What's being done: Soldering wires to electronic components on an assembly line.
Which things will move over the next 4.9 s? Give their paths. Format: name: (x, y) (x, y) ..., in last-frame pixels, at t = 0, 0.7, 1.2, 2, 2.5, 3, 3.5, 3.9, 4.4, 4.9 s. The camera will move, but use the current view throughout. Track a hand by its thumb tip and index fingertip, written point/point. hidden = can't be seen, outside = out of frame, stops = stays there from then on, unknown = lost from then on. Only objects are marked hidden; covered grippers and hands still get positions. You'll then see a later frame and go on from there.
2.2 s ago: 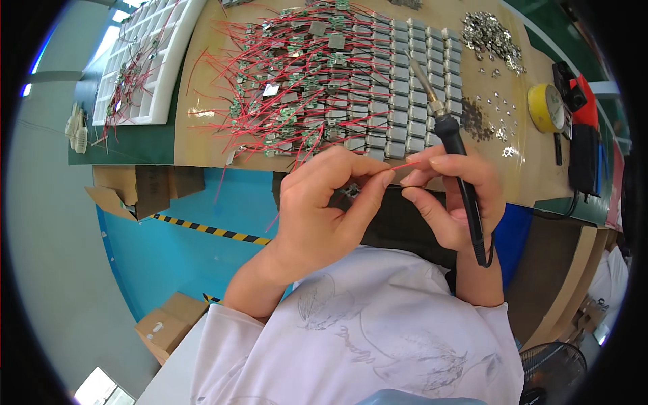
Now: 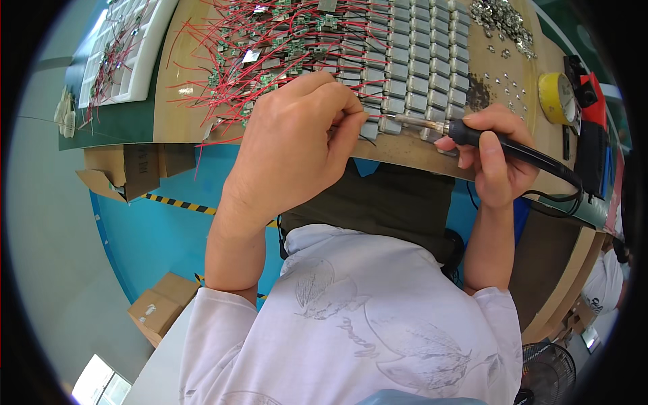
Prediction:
left hand: (355, 116)/(349, 117) (352, 116)/(350, 114) (353, 115)/(351, 113) (353, 115)/(351, 114) (353, 114)/(350, 113) (353, 115)/(350, 112) (359, 129)/(357, 110) (357, 127)/(360, 116) (356, 127)/(353, 123) (351, 126)/(351, 120)

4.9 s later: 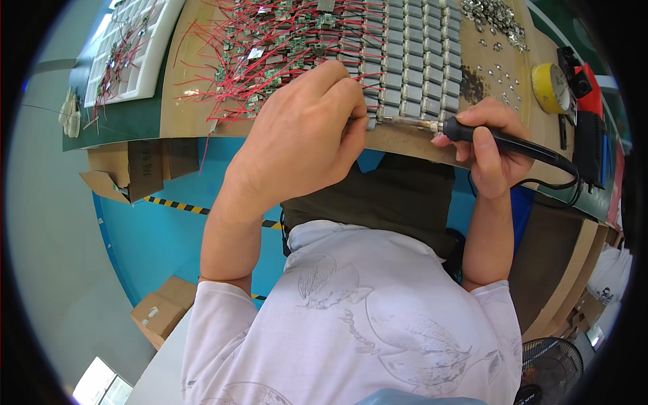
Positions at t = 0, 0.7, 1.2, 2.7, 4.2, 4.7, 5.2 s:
black soldering iron: (478, 136) (477, 136) (485, 134) (509, 107) (577, 83) (479, 25) (465, 20)
board with rows of small gray motors: (404, 56) (404, 56) (404, 56) (404, 56) (404, 56) (406, 43) (395, 43)
left hand: (350, 117)/(351, 111) (355, 116)/(352, 111) (353, 117)/(352, 112) (375, 135)/(366, 116) outside (442, 158)/(453, 138) (430, 163)/(438, 143)
right hand: (475, 126)/(464, 115) (475, 127)/(464, 117) (487, 127)/(473, 114) (521, 105)/(507, 86) (565, 68)/(557, 44) (462, 22)/(455, 0) (452, 20)/outside

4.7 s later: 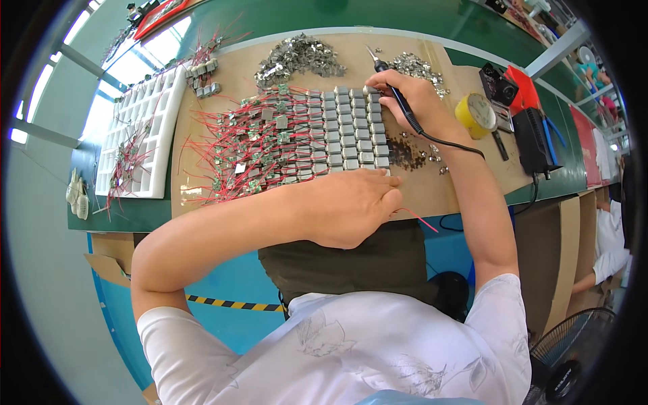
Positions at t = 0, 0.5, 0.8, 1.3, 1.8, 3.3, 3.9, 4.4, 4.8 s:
black soldering iron: (397, 95) (384, 97) (389, 90) (395, 98) (395, 85) (426, 83) (407, 75) (359, 71) (364, 74)
small green circuit board with red and black wires: hidden hidden hidden (329, 112) (323, 106) (287, 106) hidden hidden hidden
board with rows of small gray motors: (342, 137) (334, 139) (333, 154) stops
left hand: (387, 216)/(393, 197) (378, 223)/(382, 206) (375, 178)/(380, 170) (320, 103)/(322, 106) (282, 71)/(275, 48) (304, 93)/(300, 97) (303, 96)/(303, 94) (317, 99)/(314, 100) (313, 81)/(309, 86)
right hand: (384, 98)/(373, 82) (375, 101)/(361, 87) (376, 86)/(366, 75) (359, 122)/(359, 90) (360, 106)/(355, 79) (401, 88)/(395, 74) (390, 77)/(384, 65) (330, 91)/(326, 68) (337, 87)/(332, 68)

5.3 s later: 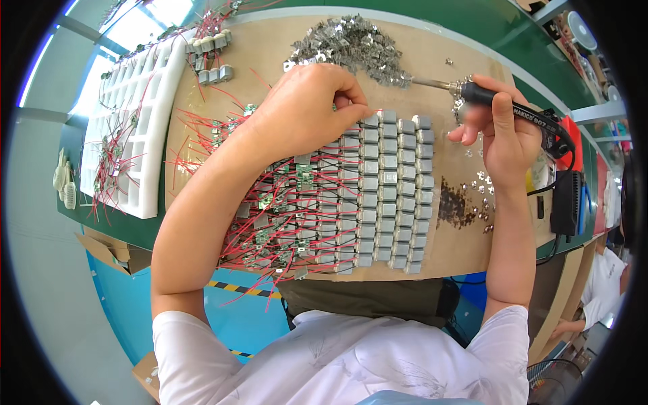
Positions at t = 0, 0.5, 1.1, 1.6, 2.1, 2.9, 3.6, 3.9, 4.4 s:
black soldering iron: (500, 102) (469, 121) (469, 122) (470, 122) (470, 123) (473, 121) (476, 127) stops
right hand: (499, 95)/(476, 75) (456, 115)/(446, 101) (455, 118)/(446, 104) (454, 118)/(446, 104) (453, 120)/(446, 105) (458, 116)/(449, 102) (462, 118)/(453, 109) stops

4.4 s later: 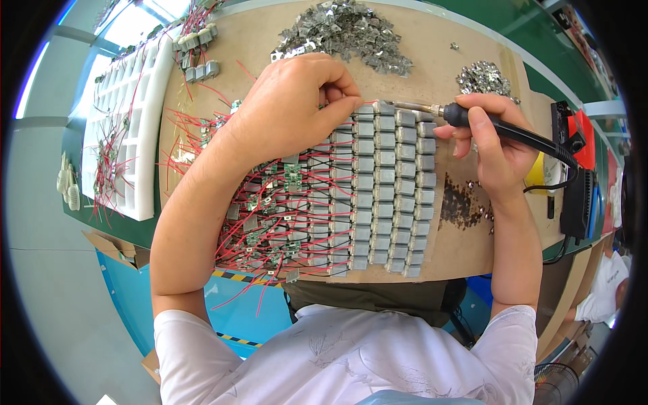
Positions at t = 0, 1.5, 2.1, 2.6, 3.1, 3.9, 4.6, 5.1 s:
black soldering iron: (486, 122) (479, 126) (478, 126) (482, 125) (514, 124) (542, 223) (601, 132) (543, 128)
left hand: (353, 104)/(343, 94) (354, 112)/(345, 105) (355, 114)/(344, 104) (355, 112)/(345, 105) (357, 111)/(348, 104) (367, 107)/(357, 100) (277, 55)/(270, 44) (136, 119)/(136, 119)
right hand: (470, 111)/(460, 101) (462, 117)/(453, 105) (461, 118)/(452, 105) (467, 116)/(457, 103) (504, 111)/(501, 89) (543, 194)/(548, 178) (593, 102)/(588, 68) (527, 103)/(528, 73)

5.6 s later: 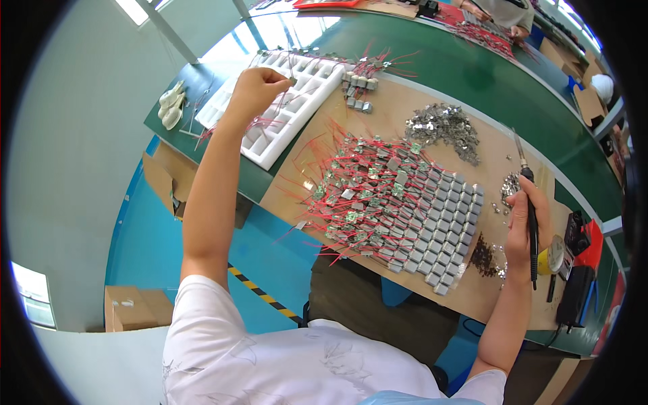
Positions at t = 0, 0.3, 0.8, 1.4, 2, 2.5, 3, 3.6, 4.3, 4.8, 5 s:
black soldering iron: (531, 208) (519, 202) (519, 195) (509, 200) (511, 198) (510, 199) (516, 197) (545, 184) (511, 199) stops
small green circuit board with red and black wires: (292, 81) (421, 128) (472, 186) (465, 188) hidden hidden hidden hidden hidden hidden hidden
left hand: (294, 83)/(289, 85) (410, 130)/(412, 128) (456, 174)/(475, 170) (461, 190)/(460, 183) (458, 205)/(459, 202) (456, 199)/(460, 181) (470, 189)/(469, 186) (443, 173)/(439, 168) stops
right hand: (522, 193)/(522, 179) (502, 192)/(502, 175) (495, 197)/(503, 175) (481, 204)/(490, 185) (481, 201)/(494, 178) (481, 200)/(493, 179) (484, 197)/(498, 178) (539, 178)/(530, 165) (504, 196)/(500, 183) stops

